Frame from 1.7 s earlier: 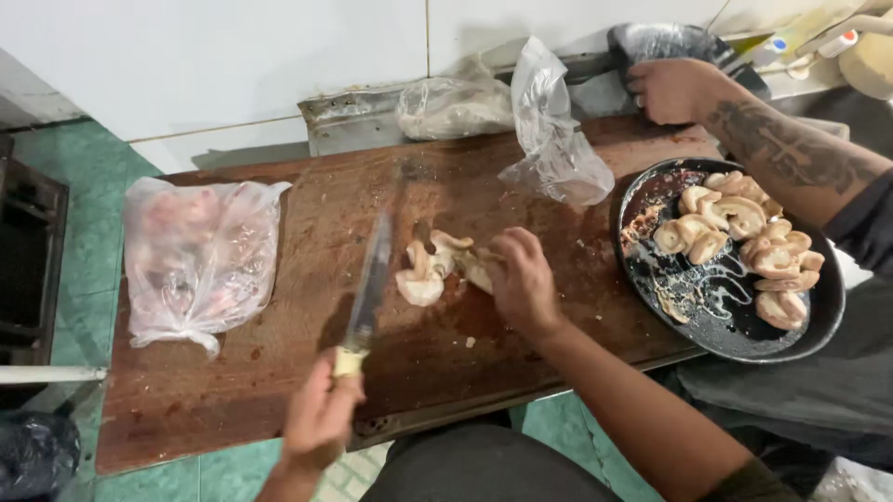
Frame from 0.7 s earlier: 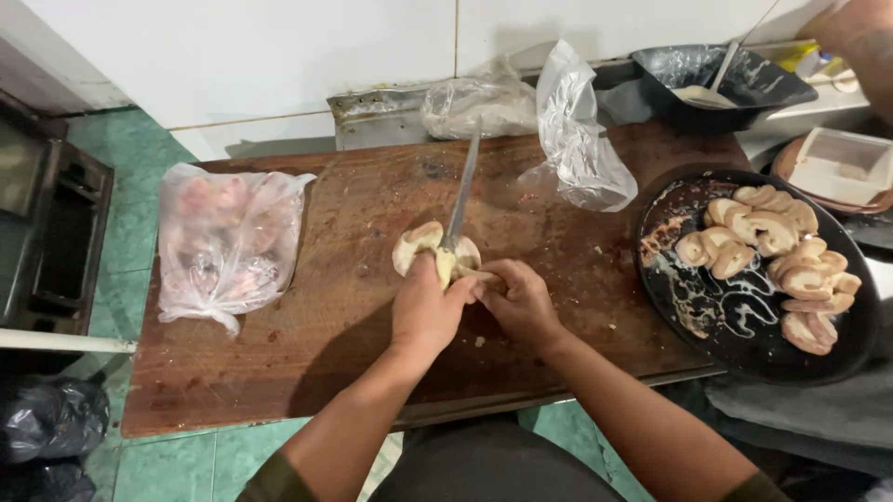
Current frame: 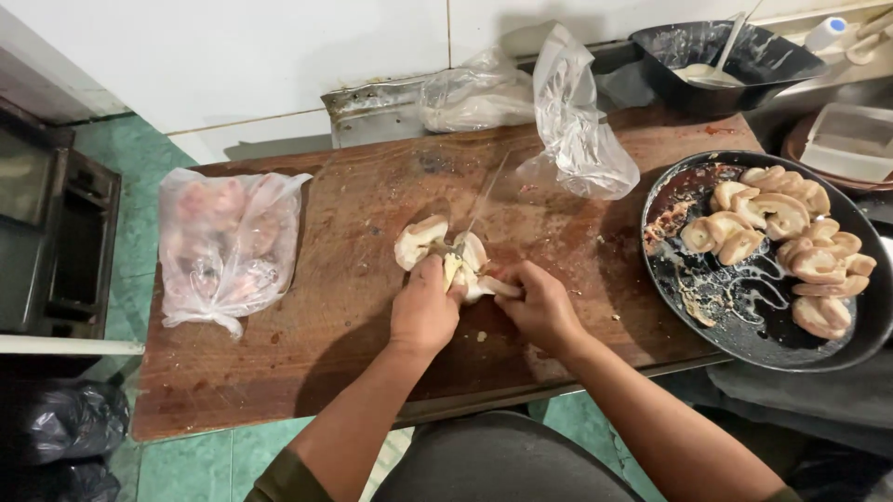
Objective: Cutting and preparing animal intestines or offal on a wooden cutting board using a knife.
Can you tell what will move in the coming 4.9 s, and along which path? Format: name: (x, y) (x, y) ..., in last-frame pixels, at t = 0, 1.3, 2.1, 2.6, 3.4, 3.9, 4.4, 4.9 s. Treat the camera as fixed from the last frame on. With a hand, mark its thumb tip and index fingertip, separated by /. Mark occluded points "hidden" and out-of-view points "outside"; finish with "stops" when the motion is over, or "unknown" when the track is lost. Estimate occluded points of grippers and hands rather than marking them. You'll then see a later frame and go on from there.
knife with pale yellow handle: (469, 226) (486, 293) (400, 342) (329, 382) (469, 304) (505, 288) (503, 302) (396, 353)
pale heart-shaped offal slice: hidden (514, 280) (466, 210) (402, 234) stops
small angular offal slice: hidden hidden hidden (459, 292) (491, 309) (508, 310) (511, 333) (453, 217)
large curled offal piece: (421, 244) (429, 270) stops
left hand: (461, 288)/(439, 260) (468, 355)/(450, 339) (381, 424)/(368, 390) (331, 448)/(317, 421) (430, 359)/(421, 324) (462, 337)/(460, 312) (459, 362)/(454, 339) (384, 433)/(370, 393)
right hand: (503, 298)/(508, 281) (515, 285)/(523, 277) (482, 221)/(480, 213) (465, 296)/(478, 282) (512, 304)/(501, 288) (526, 313)/(514, 297) (523, 325)/(512, 315) (463, 212)/(467, 195)

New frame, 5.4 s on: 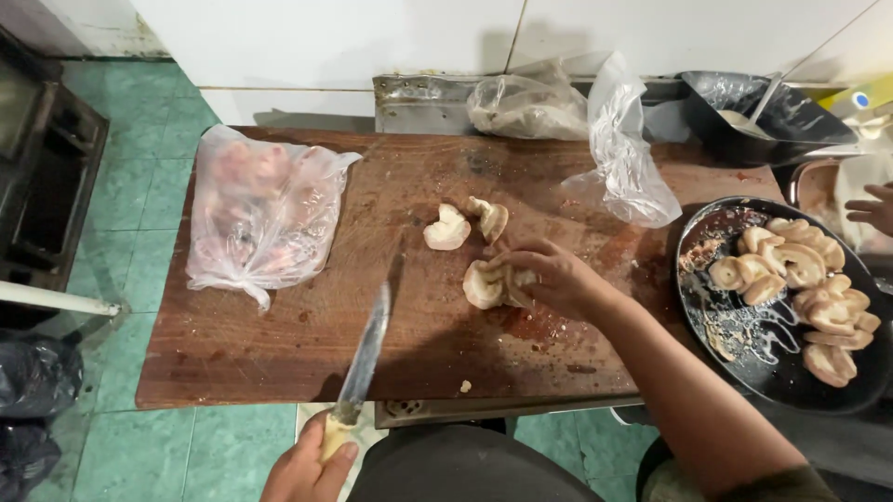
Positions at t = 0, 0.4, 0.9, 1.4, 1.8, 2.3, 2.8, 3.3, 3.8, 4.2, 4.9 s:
knife with pale yellow handle: (361, 370) (469, 330) (522, 317) (524, 335) (524, 333) (469, 357) (418, 338) (534, 264) (513, 242) (539, 229) (504, 305)
C-shaped tan offal slice: hidden (532, 299) (547, 319) (558, 327) (559, 327) (584, 256) (483, 237) stops
large curled offal piece: (487, 283) (519, 270) (532, 279) (551, 286) (551, 287) (536, 290) (528, 295) (538, 316) (519, 333) (520, 291) (511, 277)
left hand: (348, 445)/(339, 410) (440, 392)/(427, 358) (490, 369)/(473, 340) (482, 381)/(469, 361) (481, 372)/(473, 353) (427, 414)/(416, 392) (397, 410)/(385, 372) (523, 323)/(504, 299) (493, 302)/(475, 276) (516, 298)/(503, 270) (475, 365)/(477, 312)
right hand: (515, 290)/(498, 264) (539, 295)/(540, 268) (568, 319)/(567, 307) (574, 330)/(580, 319) (575, 333)/(578, 318) (592, 262)/(598, 247) (521, 300)/(536, 274) (544, 324)/(546, 310) (539, 367)/(524, 334) (515, 302)/(524, 294) (534, 294)/(539, 293)

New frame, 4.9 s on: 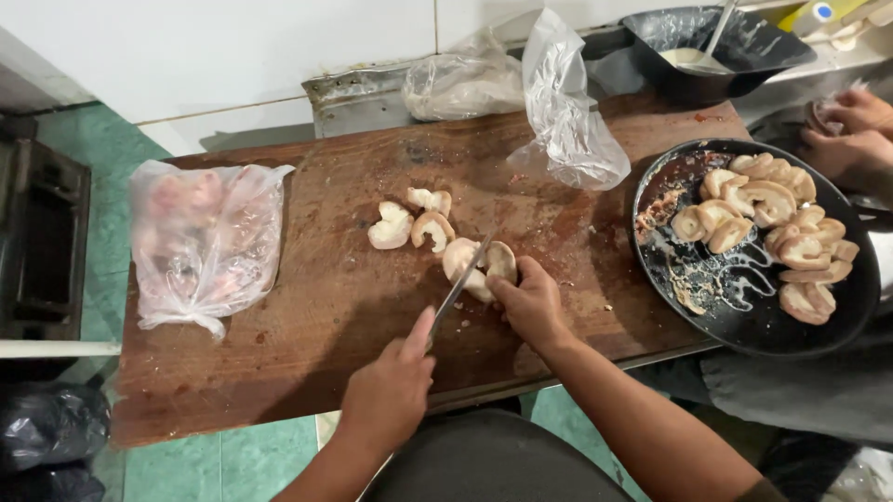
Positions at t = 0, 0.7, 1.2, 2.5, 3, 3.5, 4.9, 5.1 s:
knife with pale yellow handle: (453, 296) (449, 302) (408, 345) hidden hidden (393, 296) (444, 274) (442, 292)
large curled offal piece: (466, 265) (474, 261) (367, 259) stops
curved brown-edged offal slice: (500, 265) (497, 269) (512, 259) (379, 276) (369, 249) stops
small coiled offal chunk: (712, 226) (712, 226) (712, 226) (712, 226) (737, 214) (694, 205) (438, 286) (439, 287)
left hand: (432, 361)/(426, 307) (388, 363)/(430, 311) (361, 411)/(379, 353) unknown
right hand: (490, 278)/(497, 276) (488, 281)/(499, 274) (514, 268)/(513, 259) (377, 292)/(367, 273) (721, 242)/(726, 210) (697, 220)/(708, 211) (461, 302)/(469, 273) (463, 300)/(469, 274)

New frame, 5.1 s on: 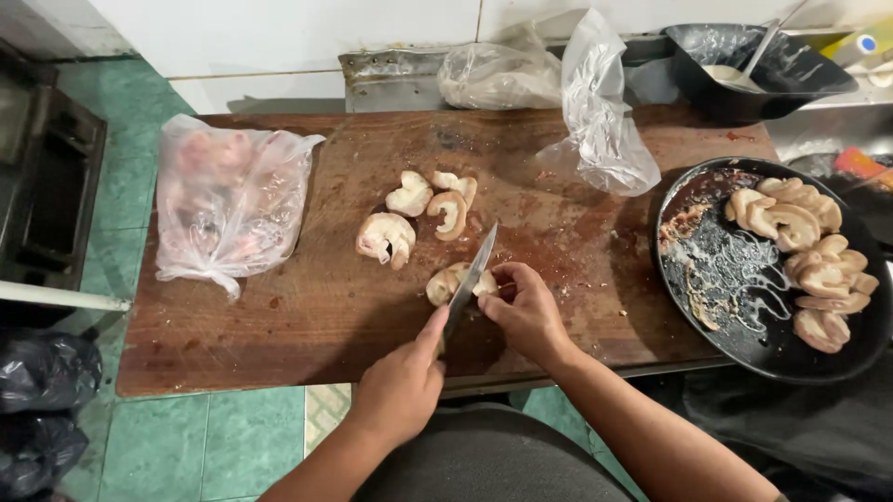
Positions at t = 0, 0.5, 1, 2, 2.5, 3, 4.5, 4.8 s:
knife with pale yellow handle: (465, 290) (466, 294) (480, 280) (451, 254) (417, 245) (413, 260) (441, 303) (441, 289)
small coiled offal chunk: (458, 284) (456, 288) (455, 265) (448, 301) (448, 307) (453, 296) (468, 244) (472, 241)
ring-shaped offal slice: hidden (488, 290) (502, 291) (524, 225) stops
left hand: (438, 368)/(437, 305) (441, 367)/(449, 308) (435, 357)/(457, 295) (419, 335)/(400, 271) (433, 301)/(417, 274) (434, 300)/(422, 284) (416, 372)/(414, 315) (402, 354)/(417, 293)
right hand: (482, 300)/(489, 275) (486, 297)/(493, 280) (498, 290)/(501, 270) (476, 301)/(469, 286) (483, 311)/(474, 307) (475, 304)/(479, 295) (486, 246)/(488, 242) (488, 248)/(491, 242)

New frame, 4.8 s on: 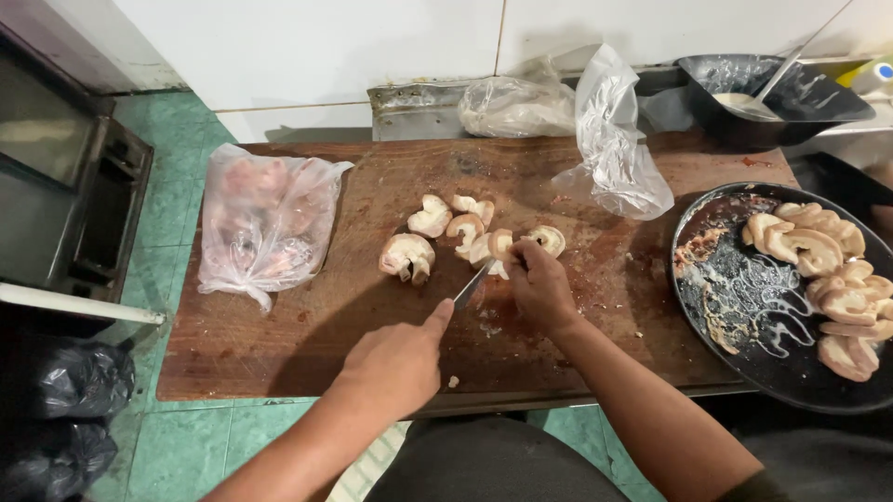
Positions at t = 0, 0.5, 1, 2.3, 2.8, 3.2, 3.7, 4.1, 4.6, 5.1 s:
knife with pale yellow handle: (465, 296) (485, 279) (399, 355) (477, 326) (478, 273) (481, 272) (480, 268) (479, 268) (466, 267) (470, 273)
small coiled offal chunk: (494, 251) (519, 246) (497, 243) (486, 247) stops
long coiled offal strand: (841, 293) (841, 293) (841, 293) (862, 270) (867, 259) (875, 288) outside (781, 269) (777, 300) (777, 300)
short ridged offal chunk: (822, 220) (822, 220) (822, 220) (822, 220) (822, 220) (822, 220) (822, 220) (822, 220) (805, 213) (811, 205)
left hand: (426, 356)/(441, 299) (447, 352)/(466, 291) (377, 421)/(374, 358) (460, 372)/(464, 325) (477, 314)/(459, 275) (481, 312)/(460, 276) (478, 310)/(459, 272) (475, 309)/(459, 269) (456, 315)/(443, 273) (468, 317)/(450, 275)
right hand: (509, 259)/(512, 253) (524, 253)/(527, 250) (484, 281)/(483, 252) (798, 250)/(806, 227) (773, 252)/(763, 208) (831, 237)/(849, 216) outside (768, 250)/(777, 247) (816, 244)/(828, 204) (818, 222)/(819, 204)

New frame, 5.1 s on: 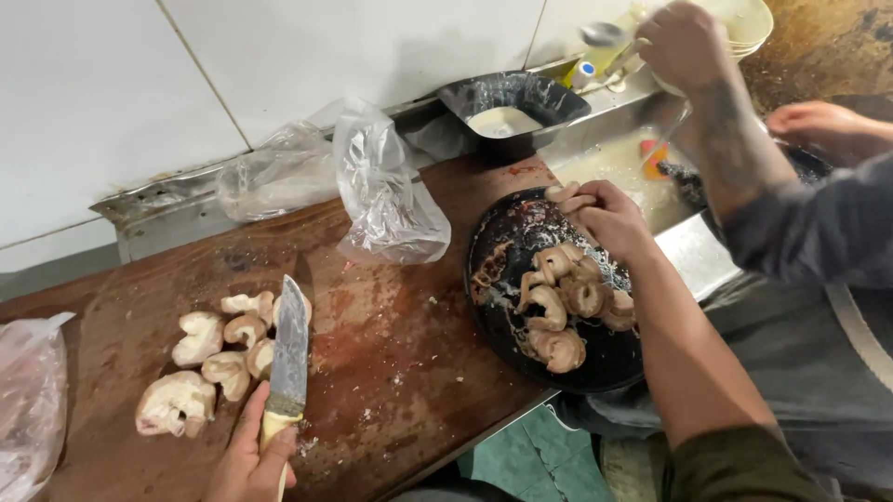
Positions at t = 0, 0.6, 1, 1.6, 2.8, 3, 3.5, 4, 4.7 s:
knife with pale yellow handle: (287, 374) (276, 380) (309, 344) (303, 351) (315, 376) (327, 380) (338, 356) (306, 401) (337, 390)
short ridged offal chunk: (571, 199) (306, 395) (288, 442) (295, 432) (305, 388) (309, 393) (312, 394) (320, 400) (333, 394)
small round offal slice: hidden hidden hidden hidden hidden (268, 402) (251, 389) stops
left hand: (294, 428)/(267, 383) (285, 440)/(262, 407) (323, 410)/(292, 373) (311, 408)/(288, 374) (297, 435)/(293, 406) (297, 440)/(294, 410) (304, 424)/(303, 408) (279, 477)/(275, 453) (306, 454)/(303, 421)
right hand: (575, 216)/(572, 199) (371, 387)/(357, 360) (363, 409)/(354, 415) (362, 402)/(343, 383) (360, 386)/(347, 360) (360, 386)/(348, 357) (363, 388)/(355, 360) (363, 399)/(360, 370) (361, 391)/(365, 350)

